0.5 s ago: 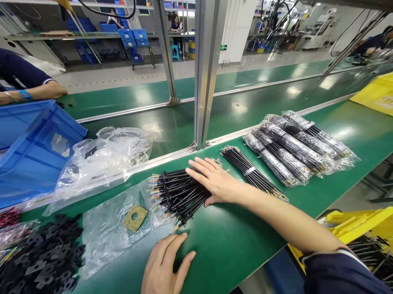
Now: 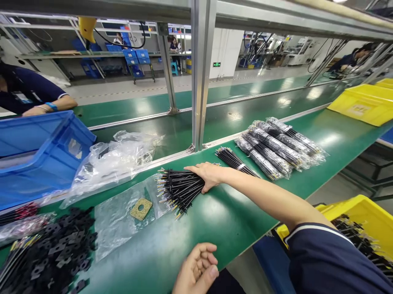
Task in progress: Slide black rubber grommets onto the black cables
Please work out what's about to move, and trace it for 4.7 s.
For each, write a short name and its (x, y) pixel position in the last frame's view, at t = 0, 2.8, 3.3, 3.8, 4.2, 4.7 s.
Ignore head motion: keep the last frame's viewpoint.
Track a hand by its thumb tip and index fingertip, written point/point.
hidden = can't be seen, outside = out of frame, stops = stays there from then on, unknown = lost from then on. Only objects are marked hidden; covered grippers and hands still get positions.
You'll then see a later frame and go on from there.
bunch of black cables with grommets: (183, 188) outside outside outside outside outside
right hand: (204, 194)/(185, 169) (322, 226)/(321, 224) outside unknown

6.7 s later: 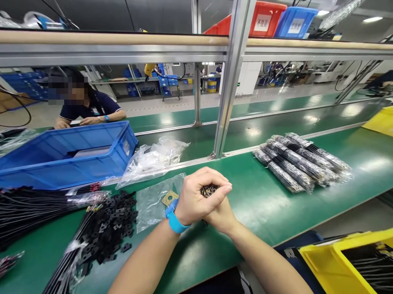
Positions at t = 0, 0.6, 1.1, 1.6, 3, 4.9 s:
bundle of black cables: (208, 196) (185, 195) (129, 214) (121, 200) (129, 215) hidden
clear plastic tie strip: hidden (192, 200) (149, 216) (167, 190) (157, 219) (140, 121)
left hand: (230, 187)/(229, 188) (179, 177)/(171, 152) (107, 198)/(101, 157) (93, 184)/(73, 155) (97, 193)/(91, 152) unknown
right hand: (192, 205)/(194, 187) (201, 208)/(195, 193) (170, 198)/(181, 207) (209, 154)/(211, 173) (164, 214)/(155, 215) (129, 132)/(136, 137)

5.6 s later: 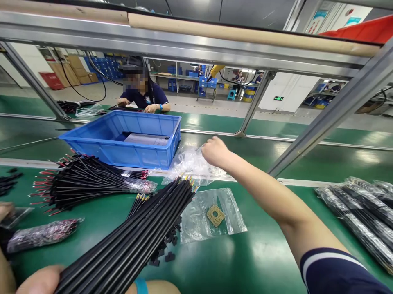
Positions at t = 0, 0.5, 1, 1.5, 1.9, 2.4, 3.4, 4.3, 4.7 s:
bundle of black cables: hidden (271, 263) outside (276, 262) (268, 265) (272, 272) (271, 258) (279, 255) (279, 255)
black rubber grommet: hidden hidden hidden hidden hidden hidden hidden (200, 242) (203, 214)
right hand: (201, 158)/(204, 153) (242, 243)/(247, 216) outside/(275, 287) (288, 273)/(264, 247) (284, 280)/(257, 250) (254, 271)/(241, 240) (249, 232)/(243, 237) (240, 224)/(232, 224) (242, 222)/(232, 214)

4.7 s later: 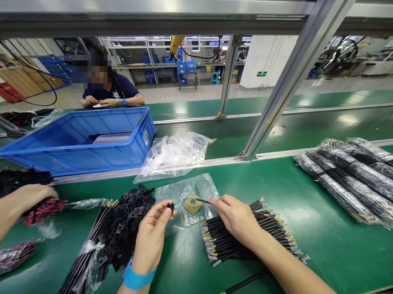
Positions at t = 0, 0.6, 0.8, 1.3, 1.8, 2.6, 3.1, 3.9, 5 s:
single black cable: (230, 207) (230, 220) (228, 222) (229, 226) (228, 227) (227, 241) (226, 240) (237, 191) (233, 187)
black rubber grommet: (171, 207) (183, 219) (183, 219) (185, 220) (191, 226) (205, 239) (205, 239) (215, 194) (209, 184)
left hand: (170, 205)/(169, 201) (181, 215)/(180, 215) (182, 215)/(182, 215) (186, 216)/(184, 215) (193, 227)/(189, 222) (205, 241)/(204, 237) (206, 241)/(200, 236) (142, 208)/(141, 206) (157, 212)/(155, 206)
right hand: (218, 205)/(208, 200) (225, 218)/(213, 216) (222, 221)/(209, 219) (224, 227)/(210, 222) (221, 222)/(211, 222) (212, 238)/(210, 240) (211, 238)/(208, 240) (223, 192)/(219, 192) (224, 220)/(224, 223)

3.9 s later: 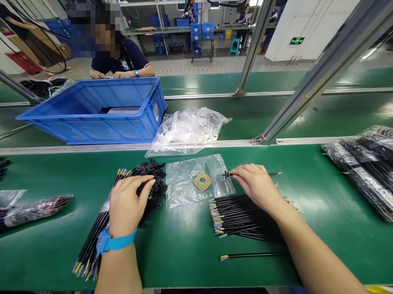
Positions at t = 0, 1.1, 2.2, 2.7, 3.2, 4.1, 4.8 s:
black rubber grommet: (226, 175) (220, 164) stops
single black cable: hidden hidden (233, 195) (228, 199) (230, 197) (237, 206) (234, 217)
black rubber grommet: hidden (165, 184) (187, 187) (190, 189) (192, 189) (208, 204) (216, 213)
left hand: (153, 179)/(152, 178) (167, 185)/(165, 179) (184, 191)/(185, 183) (187, 192)/(188, 184) (189, 193)/(190, 186) (207, 204)/(205, 201) (213, 216)/(216, 211)
right hand: (236, 173)/(230, 172) (233, 199)/(233, 202) (229, 196)/(213, 188) (226, 200)/(208, 194) (227, 199)/(212, 190) (227, 208)/(218, 200) (219, 215)/(218, 217)

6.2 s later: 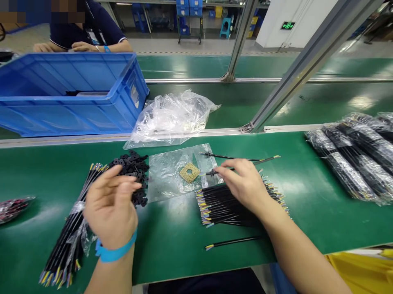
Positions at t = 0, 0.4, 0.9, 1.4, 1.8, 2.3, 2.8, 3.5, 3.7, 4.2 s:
single black cable: (244, 167) (236, 162) stops
black rubber grommet: (212, 172) (211, 160) stops
single black cable: (239, 240) (239, 240) (239, 242) (247, 197) (227, 180) (227, 181) (221, 182) (231, 190) (233, 189) (223, 193)
black rubber grommet: hidden hidden hidden hidden hidden hidden hidden (136, 167) (145, 173) (170, 192)
left hand: (127, 179)/(118, 167) (84, 179)/(75, 170) (130, 179)/(130, 180) (129, 177)/(131, 177) (138, 179)/(139, 181) (143, 177)/(142, 173) (132, 174)/(132, 172) (134, 169)/(133, 164) (149, 174)/(143, 173) (173, 195)/(169, 187)
right hand: (222, 173)/(215, 171) (219, 161)/(217, 161) (235, 240)/(240, 249) (229, 189)/(227, 193) (212, 175)/(207, 178) (215, 178)/(209, 178) (214, 180)/(205, 177) (216, 190)/(203, 184) (218, 189)/(206, 186) (216, 196)/(203, 192)

